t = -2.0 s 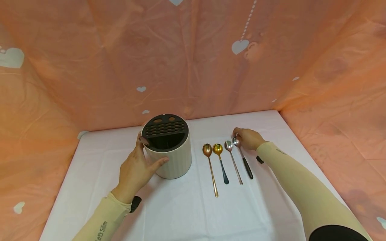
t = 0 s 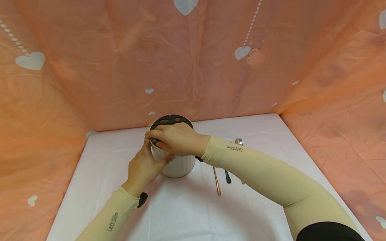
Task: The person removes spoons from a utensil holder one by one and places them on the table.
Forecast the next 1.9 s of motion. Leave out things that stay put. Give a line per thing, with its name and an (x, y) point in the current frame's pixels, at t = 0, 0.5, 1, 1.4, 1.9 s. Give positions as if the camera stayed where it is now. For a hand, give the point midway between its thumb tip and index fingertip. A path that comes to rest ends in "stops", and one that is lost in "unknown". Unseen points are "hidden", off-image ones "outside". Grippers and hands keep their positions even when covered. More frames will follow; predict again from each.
spoon with patterned white handle: hidden hidden hidden (168, 135) (173, 124)
right hand: (149, 141) (156, 140) (164, 135) (169, 131) (178, 103)

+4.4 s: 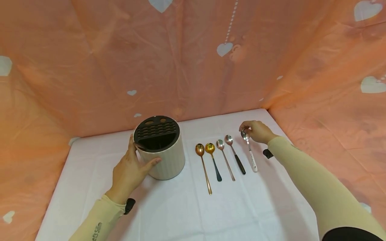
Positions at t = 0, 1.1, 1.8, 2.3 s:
right hand: (240, 132) (236, 137) (233, 134) (233, 124)

